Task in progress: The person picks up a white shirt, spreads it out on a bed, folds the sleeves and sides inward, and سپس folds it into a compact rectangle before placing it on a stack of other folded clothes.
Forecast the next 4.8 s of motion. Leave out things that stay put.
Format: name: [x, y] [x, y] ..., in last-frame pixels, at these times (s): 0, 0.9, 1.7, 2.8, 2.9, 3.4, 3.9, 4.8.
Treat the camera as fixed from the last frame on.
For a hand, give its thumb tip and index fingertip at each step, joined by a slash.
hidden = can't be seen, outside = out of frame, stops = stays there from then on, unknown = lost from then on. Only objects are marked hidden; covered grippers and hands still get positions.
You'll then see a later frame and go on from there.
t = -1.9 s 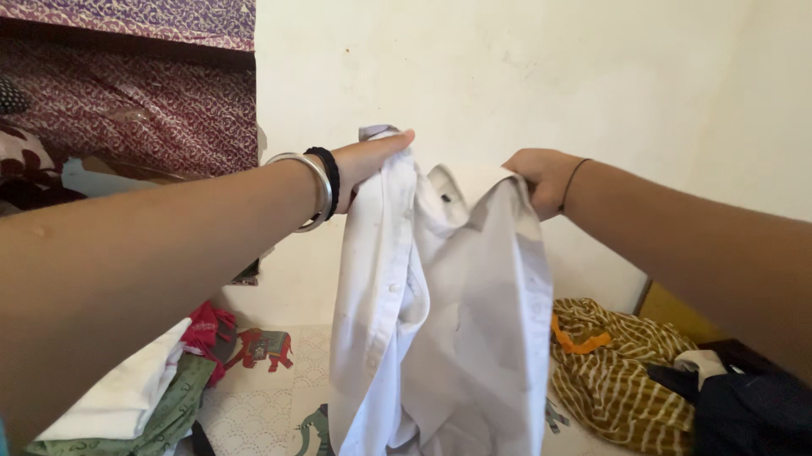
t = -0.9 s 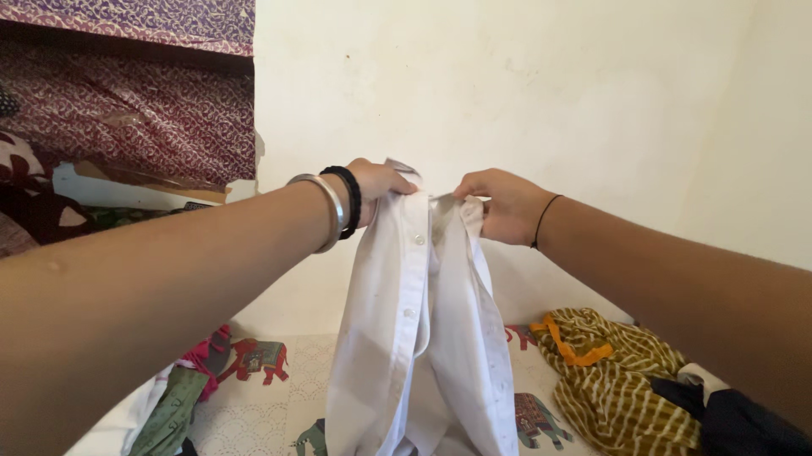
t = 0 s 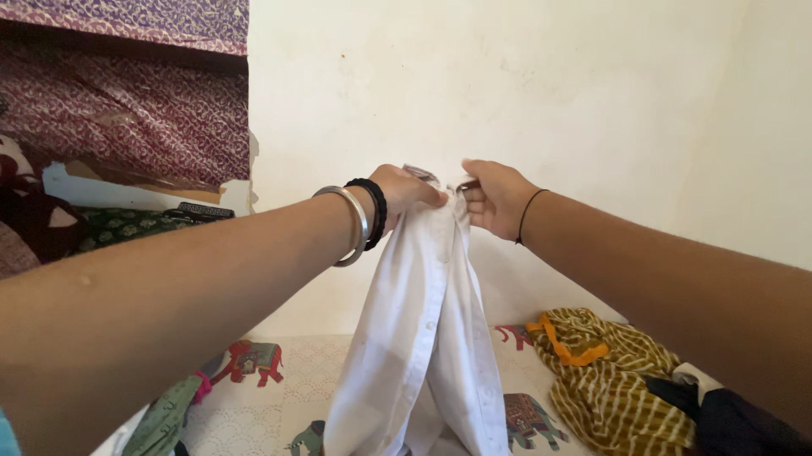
white button-up shirt: [421, 329] [420, 335] [420, 339] [415, 352] stops
left hand: [447, 198]/[438, 195] [420, 195]/[416, 195] [411, 216]/[402, 221] [416, 213]/[415, 216] [416, 216]/[416, 217] [420, 212]/[420, 218] [415, 219]/[418, 225] [412, 208]/[411, 210]
right hand: [465, 163]/[458, 184] [437, 200]/[439, 210] [451, 199]/[462, 182] [434, 213]/[426, 197] [422, 214]/[424, 198] [433, 220]/[429, 200] [427, 231]/[425, 204] [413, 232]/[427, 216]

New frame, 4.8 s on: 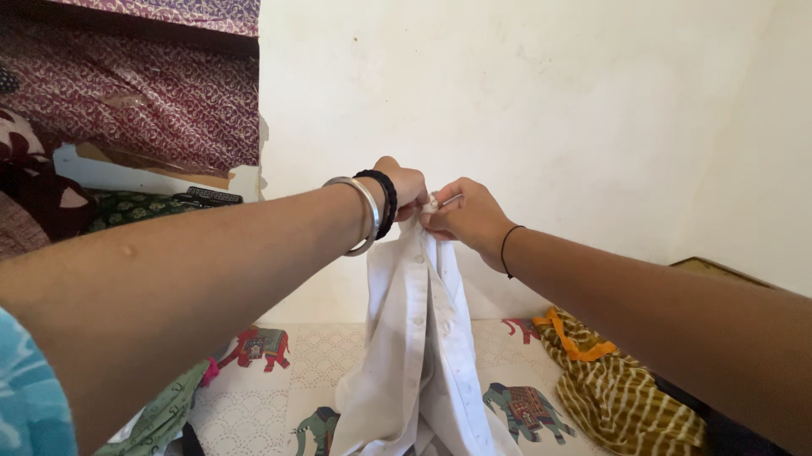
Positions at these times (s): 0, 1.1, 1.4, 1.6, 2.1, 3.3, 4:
left hand: [423, 195]/[421, 197] [422, 169]/[425, 175] [430, 203]/[426, 207] [439, 210]/[436, 215] [442, 222]/[433, 223] [430, 221]/[427, 221] [442, 206]/[430, 219]
right hand: [424, 219]/[438, 204] [425, 245]/[425, 243] [436, 224]/[436, 229] [440, 217]/[438, 222] [443, 215]/[441, 221] [438, 226]/[437, 225] [440, 223]/[440, 226]

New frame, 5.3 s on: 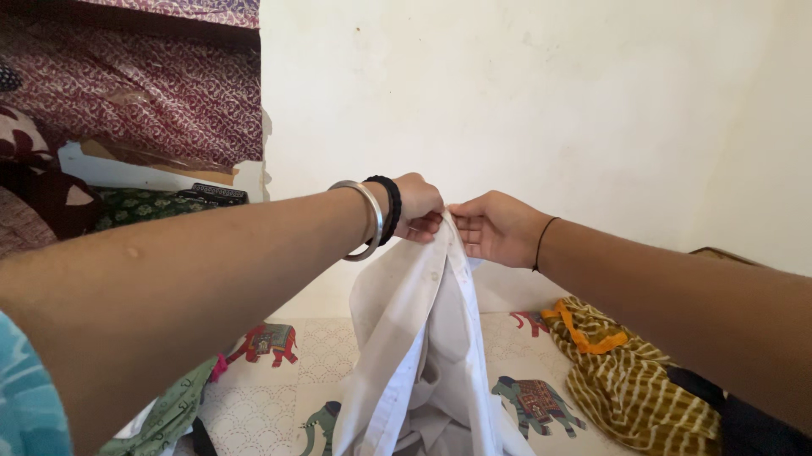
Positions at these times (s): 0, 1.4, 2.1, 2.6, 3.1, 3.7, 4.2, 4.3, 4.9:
left hand: [440, 207]/[442, 213] [441, 214]/[435, 215] [435, 230]/[433, 229] [433, 224]/[433, 222] [431, 225]/[433, 226] [425, 216]/[425, 221] [432, 214]/[426, 215] [427, 211]/[427, 215] [419, 209]/[416, 209]
right hand: [452, 207]/[441, 213] [448, 207]/[445, 212] [445, 224]/[443, 225] [445, 224]/[445, 225] [444, 226]/[439, 226] [430, 228]/[433, 226] [432, 228]/[434, 220] [432, 229]/[434, 221] [425, 228]/[426, 226]

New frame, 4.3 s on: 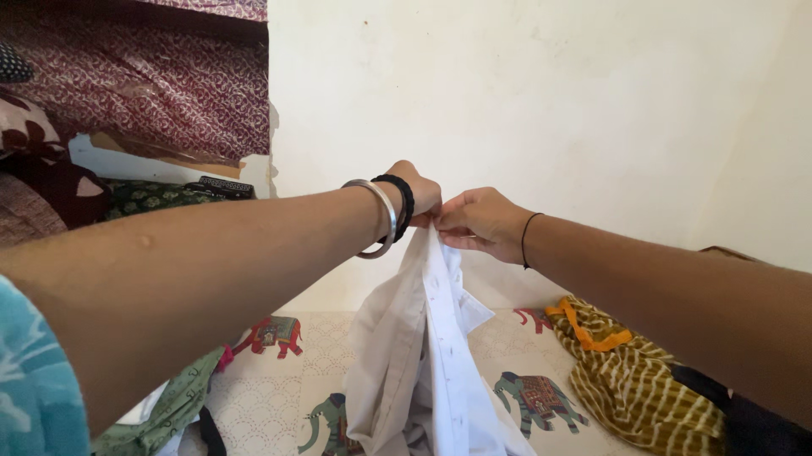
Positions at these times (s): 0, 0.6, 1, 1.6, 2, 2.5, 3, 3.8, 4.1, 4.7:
white button-up shirt: [422, 350] [424, 351] [426, 348] [420, 327] [423, 330] [425, 329] [422, 339] [425, 338] [425, 343] [423, 344]
left hand: [434, 206]/[434, 210] [426, 203]/[423, 204] [435, 200]/[432, 200] [427, 152]/[428, 157] [445, 195]/[442, 198] [439, 207]/[430, 211] [433, 201]/[430, 203] [445, 211]/[444, 214] [435, 221]/[432, 228] [435, 218]/[438, 222]
right hand: [439, 224]/[441, 216] [431, 223]/[433, 221] [449, 206]/[442, 209] [420, 226]/[427, 232] [452, 186]/[443, 195] [452, 177]/[442, 194] [442, 201]/[433, 207] [457, 211]/[458, 204] [456, 221]/[459, 219] [449, 221]/[456, 215]

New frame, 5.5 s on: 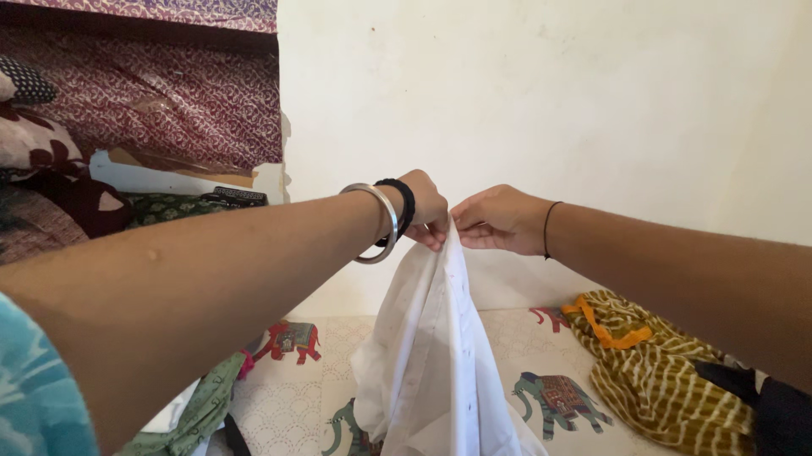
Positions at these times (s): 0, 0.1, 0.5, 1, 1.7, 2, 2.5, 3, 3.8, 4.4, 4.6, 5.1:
left hand: [442, 227]/[443, 231] [438, 230]/[440, 234] [442, 216]/[443, 228] [444, 213]/[445, 217] [443, 210]/[443, 214] [444, 206]/[443, 203] [445, 201]/[440, 197] [438, 206]/[433, 195] [440, 204]/[436, 192] [437, 201]/[436, 200] [439, 195]/[444, 189] [436, 196]/[442, 187]
right hand: [455, 221]/[448, 221] [451, 222]/[448, 221] [445, 230]/[449, 224] [449, 229]/[448, 217] [457, 219]/[451, 213] [455, 223]/[452, 214] [448, 228]/[451, 214] [450, 217]/[448, 214] [462, 205]/[457, 210] [457, 203]/[458, 207] stops

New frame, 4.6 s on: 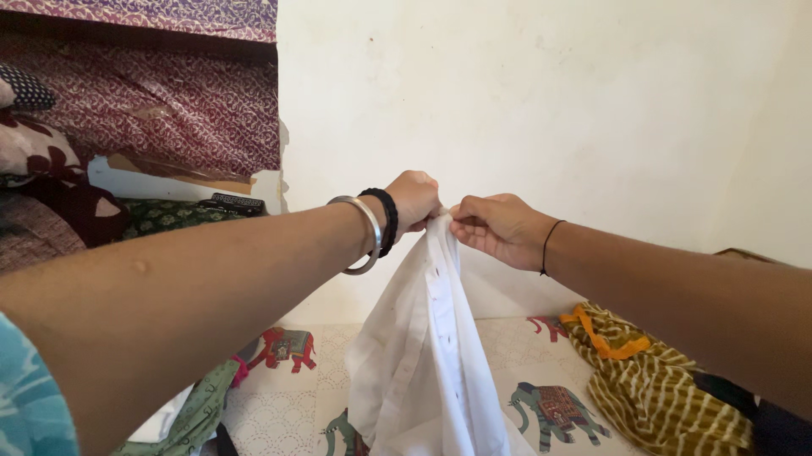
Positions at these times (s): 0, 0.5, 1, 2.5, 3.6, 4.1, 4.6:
white button-up shirt: [426, 355] [426, 351] [419, 338] [433, 349] [418, 364] stops
left hand: [437, 204]/[442, 199] [434, 206]/[440, 196] [418, 168]/[429, 174] [453, 200]/[451, 208] [427, 237]/[421, 239] stops
right hand: [456, 209]/[457, 213] [455, 207]/[453, 213] [451, 217]/[449, 218] [462, 203]/[458, 207] [443, 228]/[449, 234] [435, 237]/[440, 243] [438, 238]/[438, 238]

